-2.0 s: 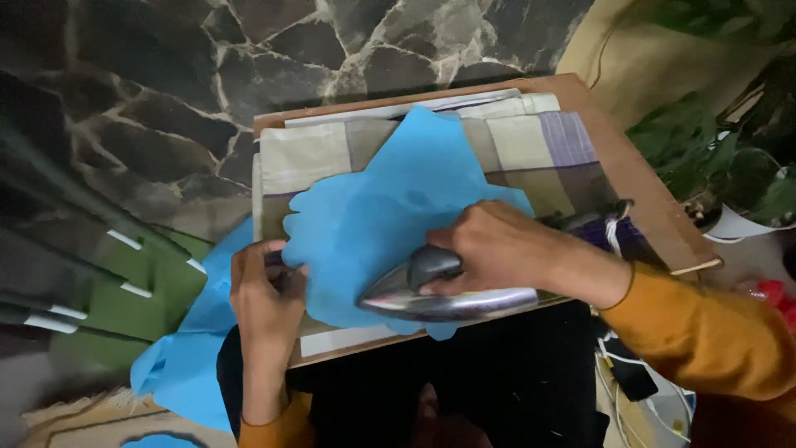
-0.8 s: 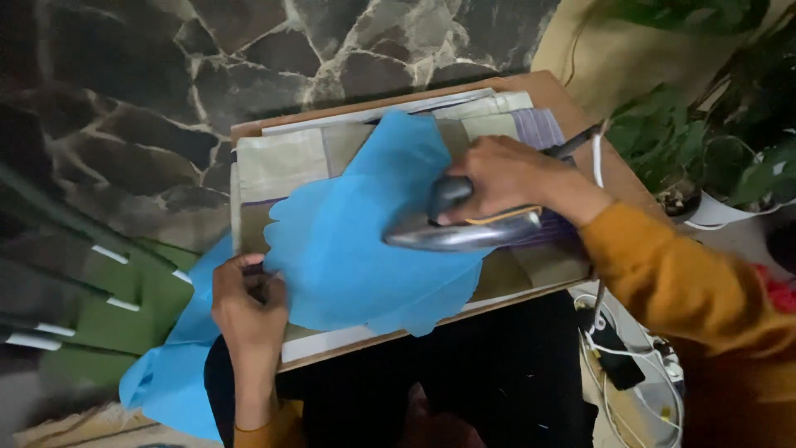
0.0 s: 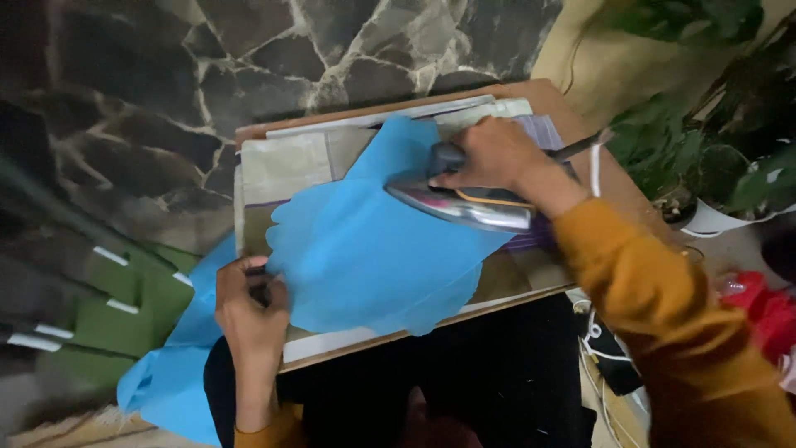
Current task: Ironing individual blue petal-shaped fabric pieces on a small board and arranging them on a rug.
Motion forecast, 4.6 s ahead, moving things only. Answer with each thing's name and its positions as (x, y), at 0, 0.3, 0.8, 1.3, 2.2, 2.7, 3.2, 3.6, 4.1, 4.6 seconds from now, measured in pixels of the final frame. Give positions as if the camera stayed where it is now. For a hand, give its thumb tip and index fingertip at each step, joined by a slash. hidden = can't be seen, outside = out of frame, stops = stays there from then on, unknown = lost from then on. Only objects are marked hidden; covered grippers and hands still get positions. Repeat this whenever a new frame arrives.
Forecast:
dark clothes iron with silver base: (473, 194) (471, 170) (518, 160) (538, 161) stops
blue scalloped fabric petal: (373, 251) (373, 251) (373, 251) (377, 262) (329, 338) outside outside outside outside outside
left hand: (279, 284)/(263, 262) (279, 284)/(262, 264) (273, 283)/(256, 266) (291, 307)/(260, 280) outside/(180, 437) outside outside outside outside outside
right hand: (439, 183)/(455, 155) (442, 146)/(480, 129) (501, 126)/(536, 110) (402, 214)/(396, 175) (380, 237)/(381, 236) outside outside outside outside outside

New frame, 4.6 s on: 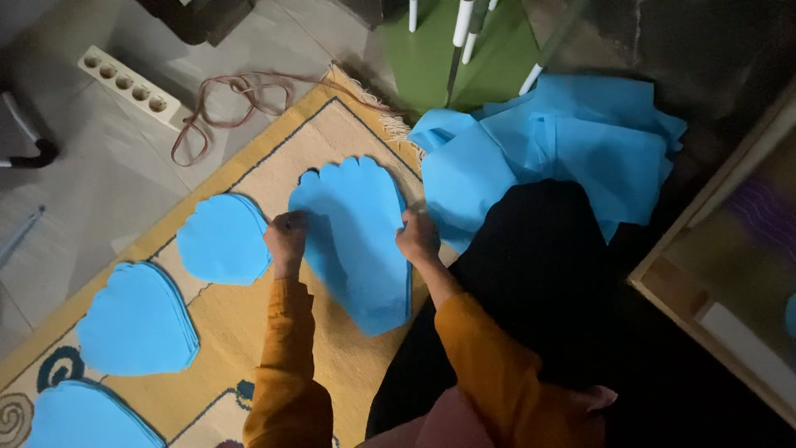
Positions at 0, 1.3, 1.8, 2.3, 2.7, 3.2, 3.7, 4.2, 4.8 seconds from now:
blue scalloped fabric petal: (354, 241) (372, 237) (587, 231) stops
left hand: (294, 222)/(299, 216) (360, 230)/(336, 202) unknown
right hand: (399, 231)/(403, 222) (414, 219)/(414, 206) unknown

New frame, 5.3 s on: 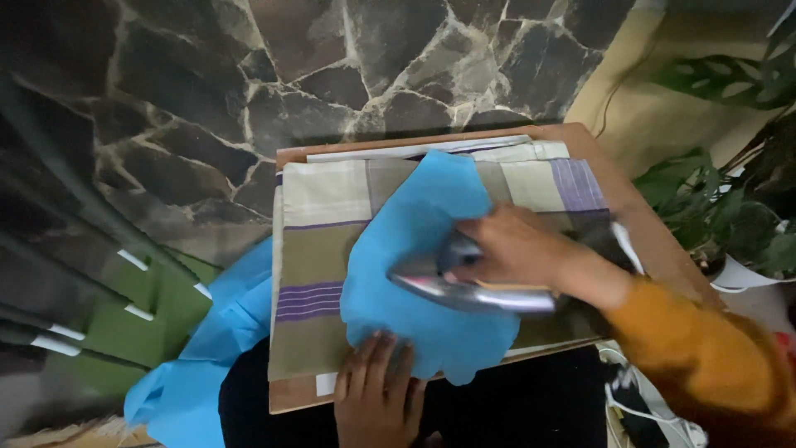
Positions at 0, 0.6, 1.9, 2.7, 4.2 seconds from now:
dark clothes iron with silver base: (483, 277) (393, 256) (482, 326) (413, 242) (537, 191)
left hand: (421, 378)/(411, 347) (416, 382)/(407, 359) (389, 385)/(373, 350) (441, 375)/(420, 330) (440, 372)/(423, 330)
right hand: (458, 275)/(466, 251) (356, 249)/(377, 214) (464, 324)/(468, 289) (377, 231)/(400, 203) (508, 167)/(547, 154)

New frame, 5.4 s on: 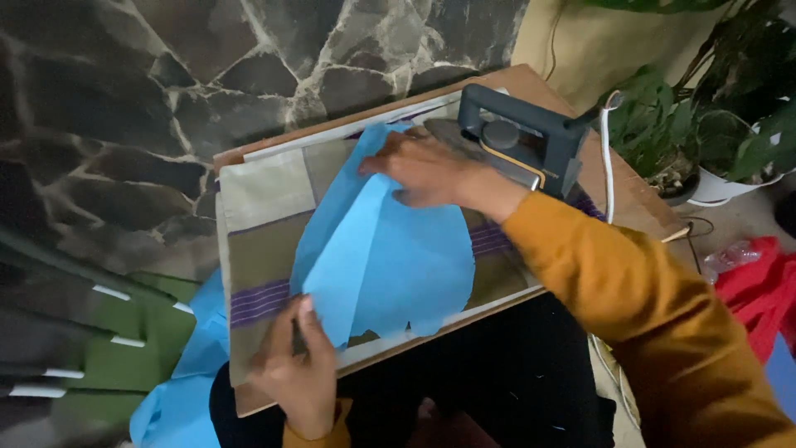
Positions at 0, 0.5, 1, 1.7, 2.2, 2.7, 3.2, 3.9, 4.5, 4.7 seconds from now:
dark clothes iron with silver base: (512, 147) (512, 147) (512, 147) (494, 150) (509, 138) (385, 251) (359, 256) (355, 310) (492, 251) (458, 266)
blue scalloped fabric petal: (348, 236) (256, 270) (269, 292) (384, 253) (375, 265) stops
left hand: (306, 306)/(303, 302) (144, 375)/(152, 375) (55, 360)/(62, 350) (272, 225)/(266, 224) (301, 306)/(279, 273) (308, 343)/(294, 329) (289, 354)/(284, 344) (227, 419)/(202, 370) (353, 342)/(334, 314) (343, 355)/(321, 321)
right hand: (410, 188)/(369, 175) (334, 111)/(313, 107) (454, 167)/(450, 137) (489, 136)/(496, 101) (482, 112)/(515, 97) (355, 246)/(382, 216) (321, 254)/(352, 228) (329, 320)/(329, 288) (486, 258)/(483, 237) (449, 270)/(449, 246)

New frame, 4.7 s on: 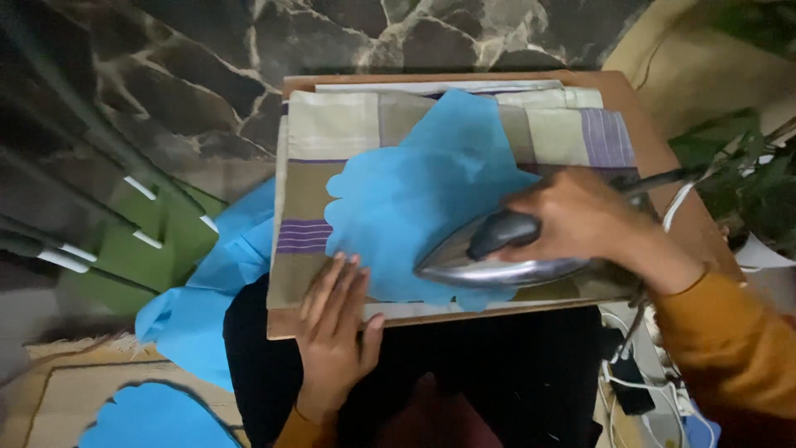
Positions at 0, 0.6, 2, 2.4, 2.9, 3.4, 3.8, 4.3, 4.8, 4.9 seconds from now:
dark clothes iron with silver base: (512, 249) (395, 249) (420, 264) (510, 254) (418, 182) (495, 186) (551, 206) (500, 269) (462, 258) (426, 261)
left hand: (380, 311)/(365, 272) (351, 339)/(333, 292) (266, 380)/(256, 313) (383, 257)/(355, 217) (390, 262)/(363, 219) (391, 266)/(363, 224) (384, 265)/(358, 227) (379, 259)/(349, 217) (275, 285)/(266, 234) (268, 309)/(253, 258)
right hand: (503, 251)/(507, 227) (362, 249)/(395, 210) (396, 269)/(421, 240) (487, 260)/(517, 232) (383, 164)/(431, 146) (467, 164)/(514, 150) (529, 206)/(542, 186) (485, 272)/(490, 244) (437, 262)/(462, 230) (403, 264)/(420, 231)

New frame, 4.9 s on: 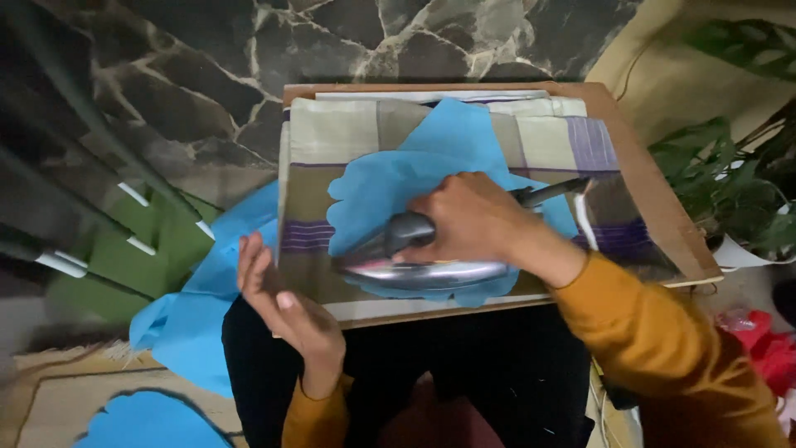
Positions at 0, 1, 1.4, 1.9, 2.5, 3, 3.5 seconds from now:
dark clothes iron with silver base: (429, 254) (425, 198) (451, 182) (524, 200) (435, 250) (432, 188) (546, 196)
left hand: (285, 293)/(270, 247) (401, 268)/(381, 230) (400, 267)/(380, 231) (395, 268)/(365, 223) (306, 275)/(274, 231) (399, 269)/(379, 232) (398, 276)/(379, 237)
right hand: (407, 257)/(423, 227) (394, 186)/(439, 165) (422, 165)/(460, 146) (494, 189)/(522, 179) (406, 251)/(426, 222) (400, 167)/(446, 148) (525, 169)/(567, 154)

